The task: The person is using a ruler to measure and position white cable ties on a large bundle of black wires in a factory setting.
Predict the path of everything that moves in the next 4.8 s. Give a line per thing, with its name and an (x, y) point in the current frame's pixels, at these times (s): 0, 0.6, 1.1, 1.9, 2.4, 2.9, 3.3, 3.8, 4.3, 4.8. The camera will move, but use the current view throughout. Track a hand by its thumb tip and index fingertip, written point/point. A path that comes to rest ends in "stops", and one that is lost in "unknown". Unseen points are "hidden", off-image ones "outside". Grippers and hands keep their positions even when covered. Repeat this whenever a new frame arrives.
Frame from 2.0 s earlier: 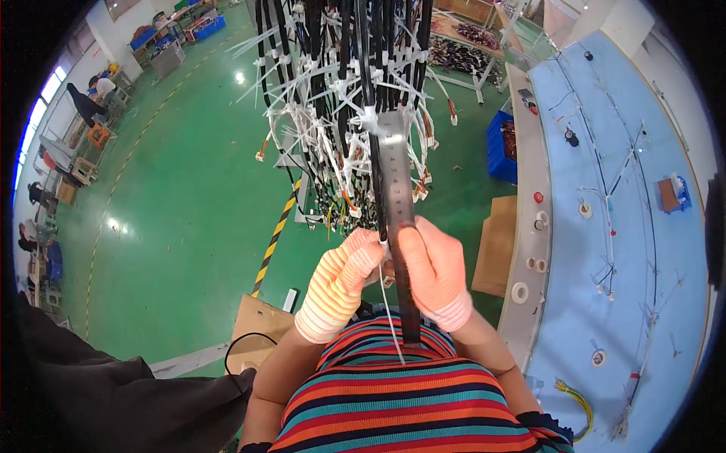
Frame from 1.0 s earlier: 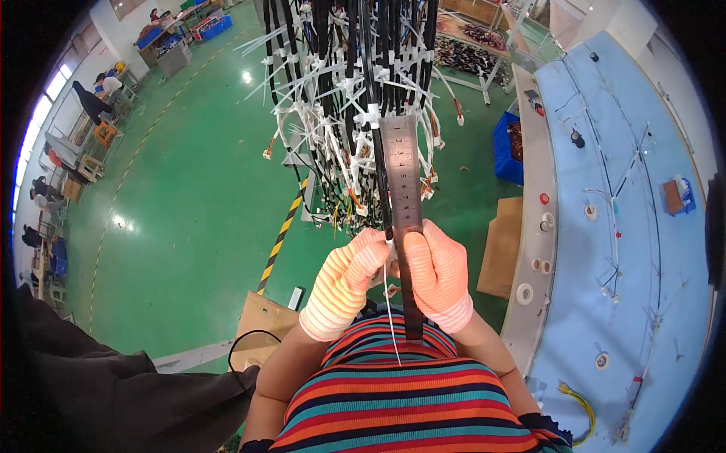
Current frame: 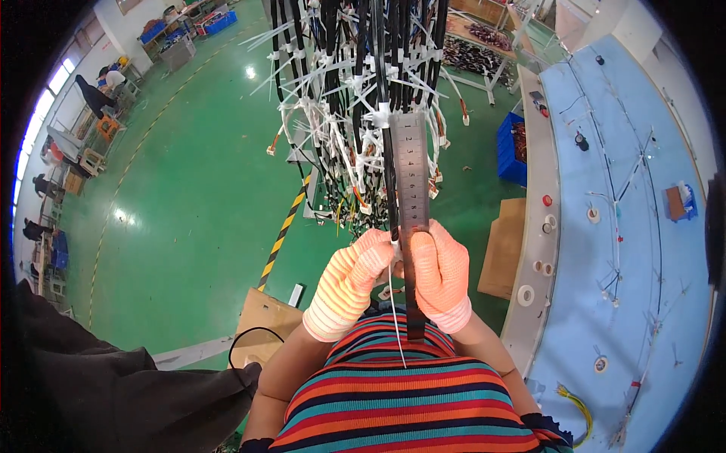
steel ruler: (413, 213) (411, 211) (410, 211) (408, 214) (433, 207) (369, 162) (410, 133) (321, 194) (281, 190) (292, 144)
black wire harness with white ties: (389, 168) (387, 165) (387, 165) (383, 167) (398, 165) (445, 136) hidden hidden hidden hidden
black wire harness with white ties: hidden hidden hidden hidden hidden hidden hidden (297, 114) (279, 104) (290, 111)
left hand: (385, 247)/(404, 242) (390, 247)/(403, 245) (388, 247)/(404, 241) (386, 249)/(399, 250) (401, 239)/(413, 232) (427, 208)/(430, 183) (350, 98)/(339, 84) (280, 157)/(283, 128) (258, 148)/(269, 129) (270, 158)/(272, 135)
right hand: (413, 237)/(407, 248) (419, 228)/(408, 248) (418, 226)/(403, 241) (416, 227)/(402, 244) (436, 226)/(430, 239) (380, 183)/(381, 165) (398, 144)/(403, 129) (318, 217)/(327, 168) (274, 209)/(286, 172) (286, 163)/(301, 125)

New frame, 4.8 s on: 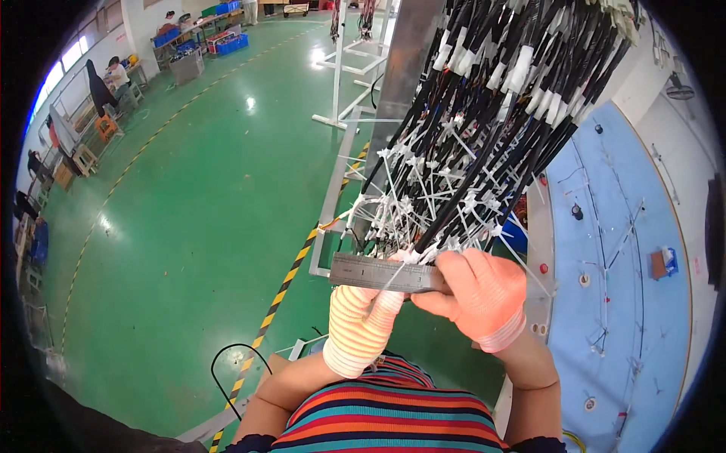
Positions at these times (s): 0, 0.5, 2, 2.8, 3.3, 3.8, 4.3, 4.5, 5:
steel ruler: (431, 280) (435, 277) (435, 286) (448, 282) (441, 286) (461, 277) (525, 283) (506, 297) (424, 289)
black wire harness with white ties: (425, 240) (422, 238) (425, 249) (444, 246) (448, 249) (466, 241) (534, 252) (521, 241) hidden
left hand: (402, 287)/(402, 261) (402, 289)/(408, 294) (403, 295)/(413, 279) (418, 283)/(422, 260) (421, 296)/(422, 268) (435, 295)/(439, 274) (428, 217)/(431, 197) (436, 206)/(436, 193) (410, 285)/(411, 253)
right hand: (418, 294)/(446, 266) (412, 291)/(445, 265) (410, 316)/(445, 270) (419, 306)/(462, 290) (420, 302)/(458, 281) (425, 292)/(463, 270) (506, 270)/(501, 273) (486, 290)/(494, 288) (402, 310)/(433, 285)

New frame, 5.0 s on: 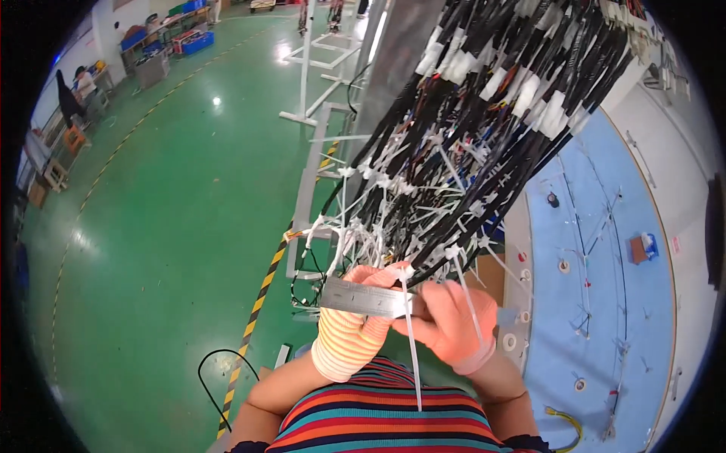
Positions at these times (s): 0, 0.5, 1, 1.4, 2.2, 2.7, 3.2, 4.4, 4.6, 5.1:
steel ruler: (415, 305) (419, 294) (409, 296) (409, 293) (451, 263) (487, 268) (501, 273) (415, 317) (415, 317) (414, 299)
black wire harness with white ties: (421, 257) (416, 257) (409, 259) (410, 256) (434, 246) (485, 246) (497, 249) hidden hidden hidden
left hand: (403, 306)/(400, 272) (394, 311)/(397, 300) (392, 310)/(390, 300) (386, 321)/(392, 308) (403, 271)/(430, 278) (392, 337)/(404, 322) (391, 284)/(395, 265) (385, 335)/(378, 305) (389, 335)/(388, 311) (380, 320)/(385, 308)
right hand: (394, 327)/(424, 300) (391, 312)/(433, 283) (379, 315)/(416, 280) (378, 322)/(412, 275) (412, 278)/(417, 258) (473, 263)/(462, 272) (481, 269)/(473, 274) (385, 342)/(424, 307) (386, 340)/(428, 303) (381, 328)/(418, 284)

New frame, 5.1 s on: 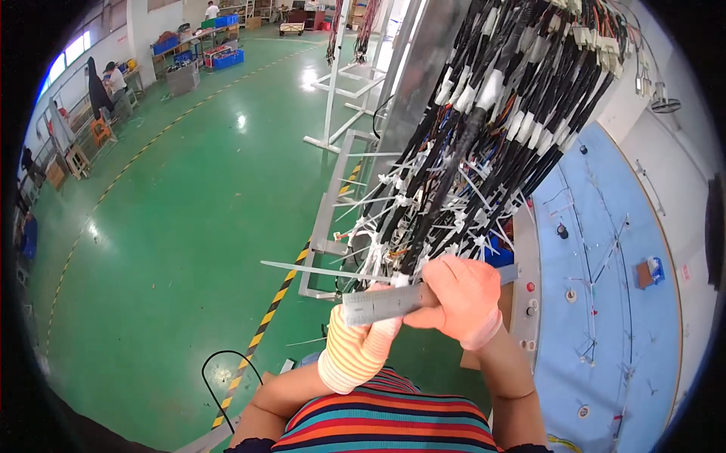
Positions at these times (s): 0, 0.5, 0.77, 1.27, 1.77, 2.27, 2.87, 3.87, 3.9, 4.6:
steel ruler: (427, 294) (415, 302) (419, 303) (437, 297) (436, 335) (443, 296) (460, 289) (398, 285) (398, 283) (410, 280)
black wire harness with white ties: (408, 263) (408, 268) (411, 270) (415, 263) (426, 253) (440, 262) (459, 257) hidden hidden hidden
left hand: (395, 307)/(400, 300) (382, 319)/(392, 289) (365, 328)/(395, 289) (410, 305)/(412, 287) (411, 280)/(412, 252) (417, 305)/(418, 277) (433, 306)/(435, 286) (368, 282)/(378, 257) (368, 283)/(377, 259) (373, 292)/(377, 278)
right hand: (395, 319)/(430, 280) (377, 336)/(420, 286) (382, 331)/(422, 286) (404, 320)/(442, 286) (406, 358)/(450, 332) (412, 315)/(453, 300) (427, 301)/(469, 296) (368, 307)/(410, 285) (367, 305)/(411, 284) (374, 300)/(417, 279)

